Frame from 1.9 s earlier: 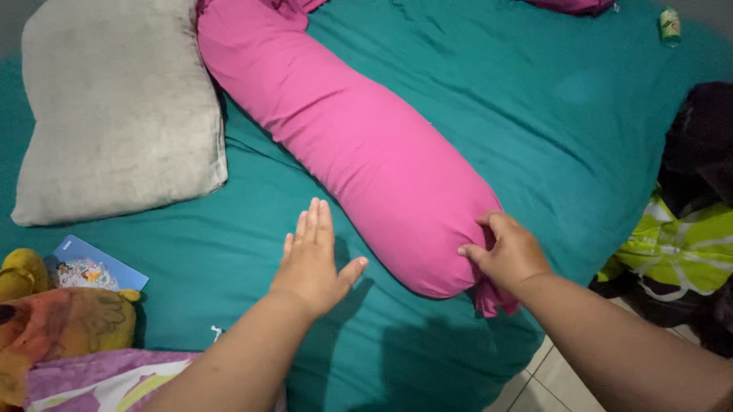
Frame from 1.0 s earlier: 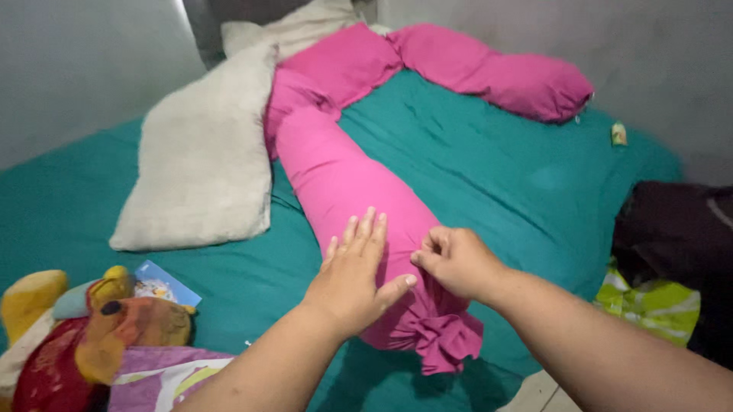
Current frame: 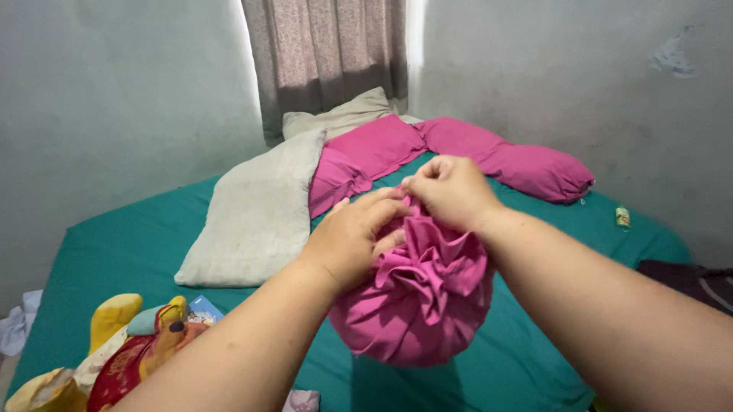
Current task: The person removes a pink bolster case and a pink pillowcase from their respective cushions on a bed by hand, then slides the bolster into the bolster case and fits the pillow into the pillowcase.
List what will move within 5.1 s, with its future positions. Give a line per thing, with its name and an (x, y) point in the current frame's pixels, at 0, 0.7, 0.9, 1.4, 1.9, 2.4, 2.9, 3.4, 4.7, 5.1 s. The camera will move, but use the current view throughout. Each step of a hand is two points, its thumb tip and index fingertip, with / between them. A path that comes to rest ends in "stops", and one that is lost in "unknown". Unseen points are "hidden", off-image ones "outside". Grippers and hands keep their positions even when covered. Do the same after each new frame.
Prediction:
pink bolster case: (412, 292) (395, 286) (395, 272) (399, 270) (395, 268) (404, 270) (401, 265) (400, 273) (394, 259) (398, 257)
black elastic hair tie: hidden hidden hidden (400, 206) (396, 194) (407, 195) (418, 195) hidden (430, 140) (417, 161)
left hand: (403, 240)/(404, 215) (380, 208)/(373, 203) (393, 225)/(396, 201) (400, 220)/(392, 211) (398, 207)/(387, 199) (402, 218)/(395, 213) (395, 214)/(391, 209) (426, 220)/(402, 185) (393, 200)/(375, 165) (401, 200)/(391, 193)
right hand: (409, 180)/(413, 190) (399, 230)/(395, 215) (396, 191)/(395, 179) (401, 158)/(412, 162) (399, 208)/(405, 197) (425, 193)/(427, 201) (439, 168)/(453, 177) (415, 171)/(400, 183) (450, 125)/(444, 128) (422, 150)/(421, 158)

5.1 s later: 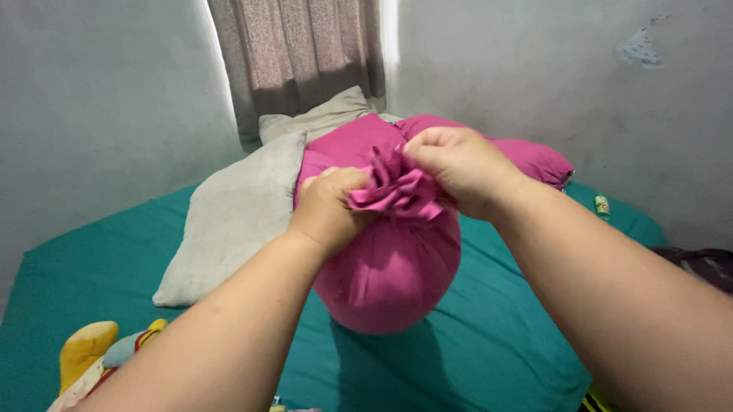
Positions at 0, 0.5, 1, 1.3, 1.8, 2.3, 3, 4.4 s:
pink bolster case: (387, 261) (384, 268) (391, 272) (386, 254) (390, 263) (396, 258) (395, 277) (357, 282)
black elastic hair tie: (401, 161) (386, 189) (396, 176) (401, 169) (387, 174) (431, 185) (415, 161) (519, 66)
left hand: (387, 202)/(376, 195) (384, 200)/(376, 184) (387, 214)/(383, 200) (369, 202)/(361, 191) (368, 198)/(383, 184) (368, 202)/(376, 198) (402, 215)/(405, 203) (344, 184)/(341, 193)
right hand: (405, 150)/(405, 158) (382, 205)/(384, 186) (406, 186)/(409, 186) (424, 160)/(423, 166) (395, 167)/(403, 169) (463, 163)/(466, 175) (421, 155)/(431, 164) (521, 75)/(511, 12)

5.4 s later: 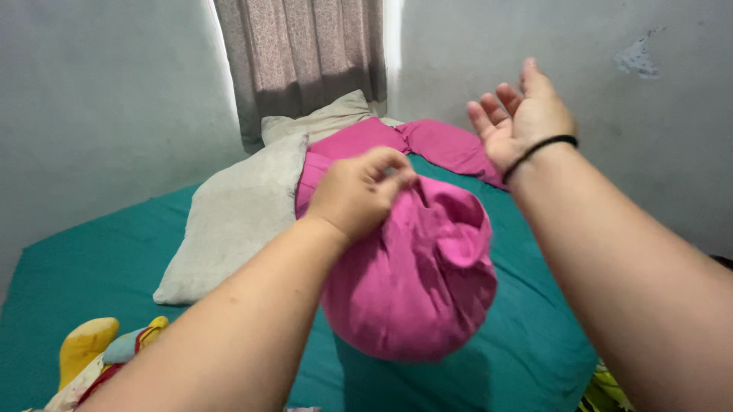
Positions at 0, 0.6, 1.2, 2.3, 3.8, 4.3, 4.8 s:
pink bolster case: (408, 272) (377, 249) (388, 163) (485, 268) (468, 310) (464, 273) (489, 242)
off-white bolster cushion: hidden hidden hidden hidden (455, 235) (451, 169) (467, 118)
black elastic hair tie: (538, 149) (483, 257) (556, 124) (621, 218) (531, 229) (547, 152) (547, 96)
left hand: (412, 176)/(406, 170) (340, 98)/(336, 104) outside (431, 204)/(420, 208) (369, 230)/(367, 212) (387, 226)/(382, 216) (492, 236)/(473, 185)
right hand: (531, 64)/(519, 76) (407, 246)/(411, 224) (445, 29)/(453, 7) (529, 207)/(534, 195) (476, 258)/(483, 223) (473, 135)/(491, 128) (489, 64)/(506, 68)

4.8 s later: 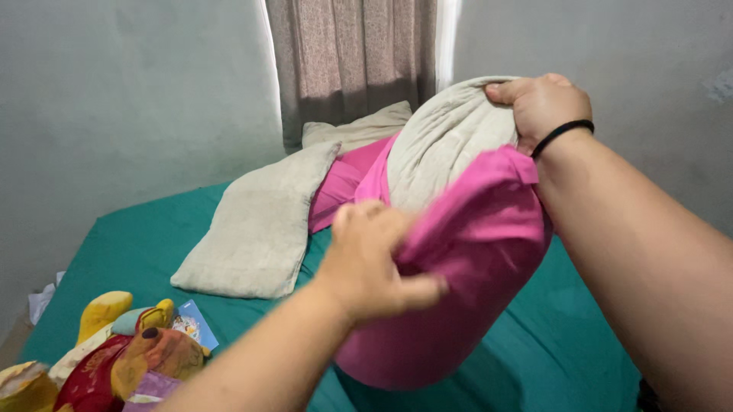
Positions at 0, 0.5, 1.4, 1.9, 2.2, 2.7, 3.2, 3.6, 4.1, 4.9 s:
pink bolster case: (452, 292) (440, 302) (385, 282) (393, 290) (391, 295) (378, 311) (368, 303) (386, 290) (381, 278) (409, 291)
off-white bolster cushion: (447, 149) (435, 152) (393, 141) (403, 144) (399, 149) (371, 168) (361, 160) (382, 153) (378, 125) (442, 124)
black elastic hair tie: (559, 132) (539, 136) (511, 209) (531, 201) (524, 215) (500, 215) (516, 210) (497, 204) (521, 161) (522, 151)
left hand: (439, 289)/(428, 226) (440, 236)/(381, 205) (345, 180)/(347, 178) (347, 193)/(357, 184) (324, 191)/(340, 181) (268, 202)/(296, 185) (274, 167)/(288, 172) (365, 214)/(320, 166) (300, 231)/(289, 181) (353, 261)/(347, 268)
right hand: (492, 89)/(513, 95) (473, 70)/(480, 74) (456, 169)/(464, 160) (468, 157)/(456, 172) (450, 170)/(430, 193) (422, 172)/(406, 193) (427, 216)/(436, 108) (417, 186)/(421, 155) (421, 101)/(437, 49) (473, 86)/(459, 86)

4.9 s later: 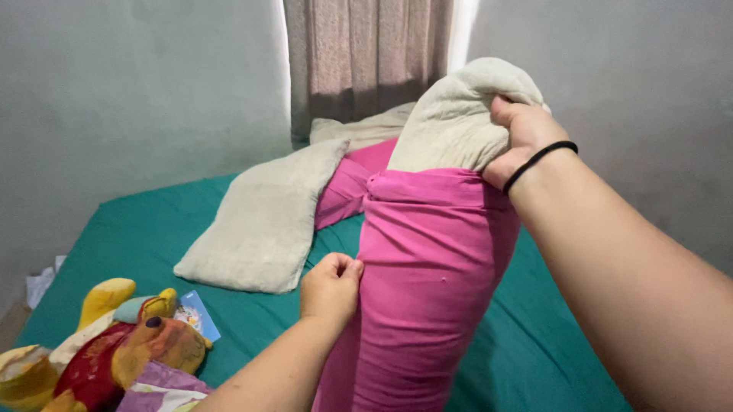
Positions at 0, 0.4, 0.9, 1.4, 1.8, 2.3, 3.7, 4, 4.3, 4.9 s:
pink bolster case: (418, 292) (405, 302) (394, 307) (379, 324) (354, 323) (341, 345) (393, 357) (403, 367) (381, 366) (372, 363)
off-white bolster cushion: (458, 126) (450, 136) (446, 150) (424, 140) (385, 146) (345, 166) (440, 176) (443, 170) (399, 174) (415, 156)
black elastic hair tie: (538, 157) (513, 250) (520, 253) (501, 287) (463, 302) (476, 343) (523, 294) (511, 289) (486, 323) (465, 314)
left hand: (361, 260)/(355, 267) (367, 260)/(365, 270) (361, 269)/(361, 274) (414, 195)/(341, 146) (326, 164)/(325, 155) (281, 166)/(287, 162) (385, 331)/(359, 286) (402, 341)/(355, 280) (351, 304)/(354, 291) (367, 276)/(367, 263)
right hand: (492, 89)/(478, 89) (426, 256)/(454, 179) (471, 237)/(467, 210) (439, 255)/(445, 246) (383, 283)/(387, 261) (378, 326)/(391, 302) (461, 242)/(464, 245) (444, 238)/(445, 242) (396, 284)/(400, 266) (392, 302)/(420, 285)

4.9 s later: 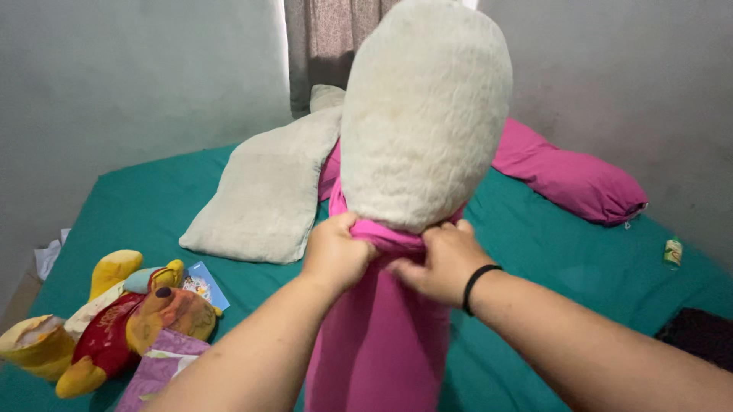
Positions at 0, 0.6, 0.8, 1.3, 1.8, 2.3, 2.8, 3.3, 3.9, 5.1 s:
pink bolster case: (380, 332) (360, 320) (349, 279) (374, 266) (324, 223) (362, 264) (382, 316) (367, 307) (371, 311) (396, 317)
off-white bolster cushion: (424, 120) (442, 97) (451, 60) (517, 75) (549, 181) (494, 292) (480, 195) (514, 181) (527, 149) (482, 135)
black elastic hair tie: (474, 283) (453, 254) (473, 199) (507, 168) (516, 210) (501, 254) (487, 228) (486, 224) (506, 205) (492, 216)
left hand: (374, 246)/(374, 233) (345, 254)/(324, 195) (246, 298)/(250, 311) (245, 351)/(273, 379) (204, 156)/(197, 168) (359, 171)/(346, 173) (416, 245)/(415, 254) (354, 220)/(335, 219) (349, 224)/(350, 223) (368, 201)/(374, 142)
right hand: (400, 272)/(427, 254) (389, 218)/(385, 213) (410, 156)/(412, 140) (461, 125)/(449, 126) (481, 178)/(480, 178) (458, 203)/(445, 221) (425, 201)/(418, 214) (424, 208)/(423, 192) (436, 177)/(434, 159) (418, 217)/(412, 197)

